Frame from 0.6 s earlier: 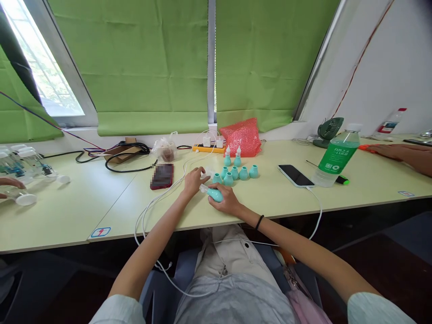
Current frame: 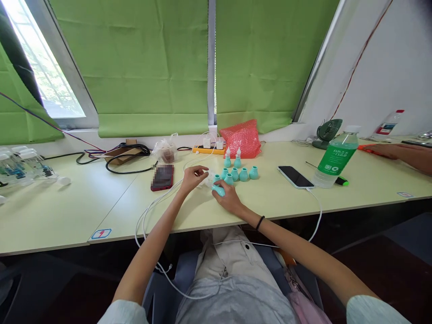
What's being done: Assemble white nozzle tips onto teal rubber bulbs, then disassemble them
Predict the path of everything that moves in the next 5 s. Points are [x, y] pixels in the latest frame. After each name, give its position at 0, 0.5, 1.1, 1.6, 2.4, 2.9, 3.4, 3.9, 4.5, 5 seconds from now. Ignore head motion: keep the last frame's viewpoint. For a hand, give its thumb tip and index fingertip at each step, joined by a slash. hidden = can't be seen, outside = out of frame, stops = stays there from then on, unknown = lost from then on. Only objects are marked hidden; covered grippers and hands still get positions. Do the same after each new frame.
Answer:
teal rubber bulb: [219, 190] [225, 186] [227, 184] [226, 183] [226, 185] [226, 185] [226, 186] [226, 186] stops
clear plastic connector: [210, 184] [218, 180] hidden hidden [219, 177] [218, 178] [218, 179] hidden hidden [220, 177]
left hand: [207, 174]/[209, 171] [217, 181]/[219, 178] [217, 179]/[219, 177] [217, 178]/[218, 178] [214, 178]/[216, 178] [214, 180]/[215, 181] [215, 180]/[214, 183] [214, 179]/[213, 183] [215, 180]/[218, 177] [216, 179]/[219, 178]
right hand: [215, 190]/[213, 185] [220, 184]/[220, 180] [222, 182]/[223, 176] stops

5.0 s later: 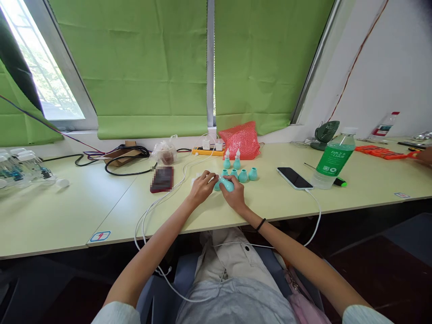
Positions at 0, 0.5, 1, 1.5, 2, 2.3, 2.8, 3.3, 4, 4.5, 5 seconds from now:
teal rubber bulb: [227, 184] [228, 185] [228, 184] [227, 185] [226, 186] [224, 188] [219, 193] stops
clear plastic connector: [220, 178] [220, 178] [219, 178] [219, 177] [218, 180] [215, 182] hidden hidden hidden hidden [207, 179]
left hand: [216, 181]/[219, 180] [217, 180]/[217, 180] [215, 174]/[216, 176] [205, 175]/[206, 176] [211, 187]/[207, 190] [209, 185]/[209, 187] [214, 179]/[212, 188] [216, 184]/[212, 192] [214, 177]/[210, 193] [214, 176]/[211, 191] [207, 174]/[208, 186]
right hand: [222, 183]/[223, 178] [222, 183]/[224, 177] [222, 183]/[224, 176] [222, 184]/[224, 177] [220, 186]/[221, 180] [219, 187]/[220, 180] [212, 195]/[212, 186] [212, 195]/[213, 192] [211, 194]/[211, 193] [212, 193]/[211, 193] [211, 194]/[212, 189]

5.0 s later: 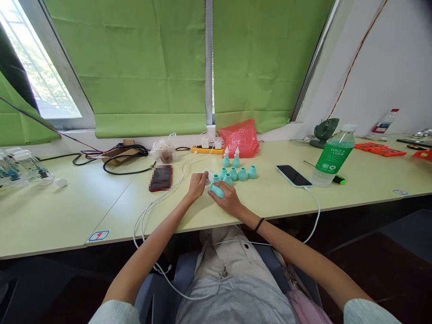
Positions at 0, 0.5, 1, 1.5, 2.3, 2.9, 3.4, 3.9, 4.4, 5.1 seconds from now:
teal rubber bulb: [217, 192] [220, 192] [249, 180] [249, 180] hidden hidden [244, 178] [248, 179] stops
teal rubber bulb: [236, 163] [236, 163] [236, 163] [236, 163] [236, 163] [236, 163] [236, 163] [236, 163] [235, 162] [215, 176]
teal rubber bulb: [215, 179] [215, 179] [215, 179] [216, 181] [219, 183] [220, 184] [225, 182] [227, 180] stops
teal rubber bulb: [227, 179] [227, 179] [227, 179] [227, 179] [228, 181] [230, 181] [238, 180] stops
white nozzle tip: [237, 151] [237, 151] [237, 151] [237, 151] [237, 151] [237, 151] [237, 151] [237, 151] [235, 151] [200, 173]
clear plastic connector: [236, 157] [236, 157] [236, 157] [236, 157] [236, 157] [236, 157] [236, 157] [236, 157] [234, 156] [207, 174]
left hand: [207, 172]/[207, 184] [210, 182]/[209, 179] [208, 182]/[212, 178] [218, 183]/[215, 174] [220, 185]/[219, 179] [220, 185]/[219, 180] [226, 182]/[225, 177] [229, 181]/[229, 174] [227, 186]/[227, 177] [198, 169]/[201, 178]
right hand: [210, 192]/[211, 188] [213, 192]/[214, 188] [244, 181]/[245, 177] [250, 177]/[251, 173] [229, 183]/[228, 176] [232, 178]/[233, 177] [238, 177]/[239, 178] [240, 155]/[240, 141] [234, 155]/[236, 153] [207, 180]/[209, 178]

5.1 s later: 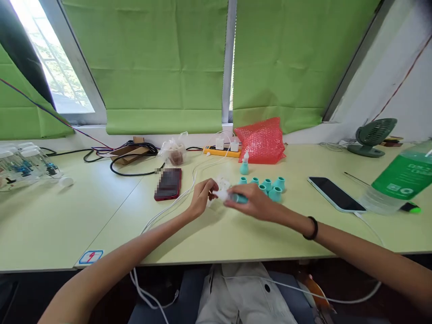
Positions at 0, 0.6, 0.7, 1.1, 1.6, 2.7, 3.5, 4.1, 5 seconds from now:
teal rubber bulb: [238, 198] [232, 210] [233, 210] [238, 208] [236, 205] [234, 209] [235, 206] [235, 204] [230, 213]
white nozzle tip: [219, 193] [210, 197] [211, 196] [216, 190] [214, 187] hidden hidden hidden [230, 189]
clear plastic connector: [227, 196] [218, 204] [220, 204] [227, 198] [224, 194] [224, 195] [224, 193] [224, 191] [218, 210]
left hand: [213, 181]/[216, 192] [218, 190]/[211, 208] [217, 186]/[211, 208] [217, 193]/[217, 194] [220, 196]/[225, 187] [217, 196]/[220, 196] [217, 195]/[217, 195] [216, 192]/[218, 191] [222, 204]/[221, 202]
right hand: [226, 200]/[227, 195] [224, 213]/[220, 202] [226, 213]/[221, 202] [231, 200]/[230, 199] [229, 191]/[228, 195] [227, 202]/[225, 202] [231, 194]/[228, 200] [232, 193]/[229, 197] [230, 214]/[223, 218]

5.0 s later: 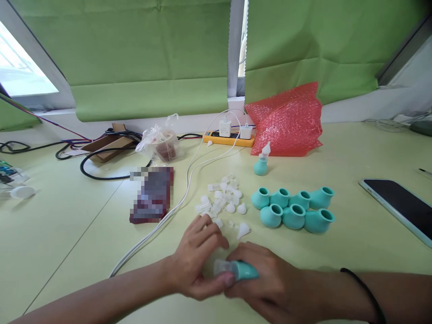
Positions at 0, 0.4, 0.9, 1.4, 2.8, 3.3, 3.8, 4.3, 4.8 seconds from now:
teal rubber bulb: [246, 271] [247, 282] [255, 297] [247, 238] [280, 178] stops
teal rubber bulb: [261, 167] [261, 167] [261, 167] [261, 167] [261, 167] [260, 165] [280, 258] [264, 279] [267, 290]
white nozzle tip: [267, 149] [267, 149] [267, 149] [267, 149] [267, 149] [267, 148] hidden [240, 268] [229, 232]
clear plastic connector: [223, 268] [222, 272] [226, 255] [223, 229] hidden hidden hidden hidden hidden
clear plastic connector: [263, 157] [263, 157] [263, 157] [263, 157] [263, 157] [263, 156] [259, 198] [253, 271] [249, 286]
left hand: [232, 273]/[228, 257] [241, 273]/[218, 286] [225, 228]/[214, 260] [220, 232]/[227, 228] [228, 278]/[262, 264] unknown
right hand: [247, 289]/[233, 297] [246, 301]/[228, 309] outside [250, 250]/[230, 247] [265, 159]/[277, 150] [259, 152]/[270, 155] [245, 250]/[241, 233] [237, 283]/[245, 279] [252, 298]/[252, 298]

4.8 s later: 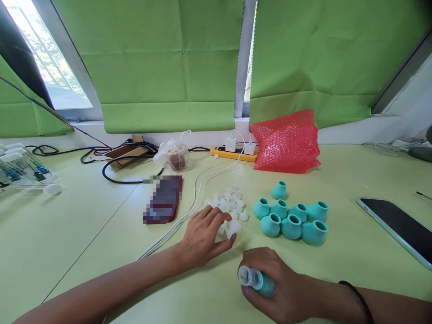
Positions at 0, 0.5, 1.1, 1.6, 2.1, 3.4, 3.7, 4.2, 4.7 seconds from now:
teal rubber bulb: [264, 284] [257, 256] [256, 250] [255, 247] [255, 249] [252, 251] stops
clear plastic connector: [248, 276] [239, 248] [235, 236] [234, 232] [235, 230] hidden hidden hidden [232, 239]
left hand: [233, 230]/[229, 227] [237, 252]/[242, 236] [232, 242]/[241, 231] [230, 235]/[233, 232] [229, 234]/[229, 235] [228, 245]/[226, 250] [228, 251]/[226, 247] [230, 243]/[223, 247] [230, 238]/[235, 235]
right hand: [251, 291]/[251, 289] [238, 259]/[236, 245] [245, 256]/[244, 236] [243, 252]/[244, 232] [244, 252]/[245, 236] [242, 252]/[241, 240] stops

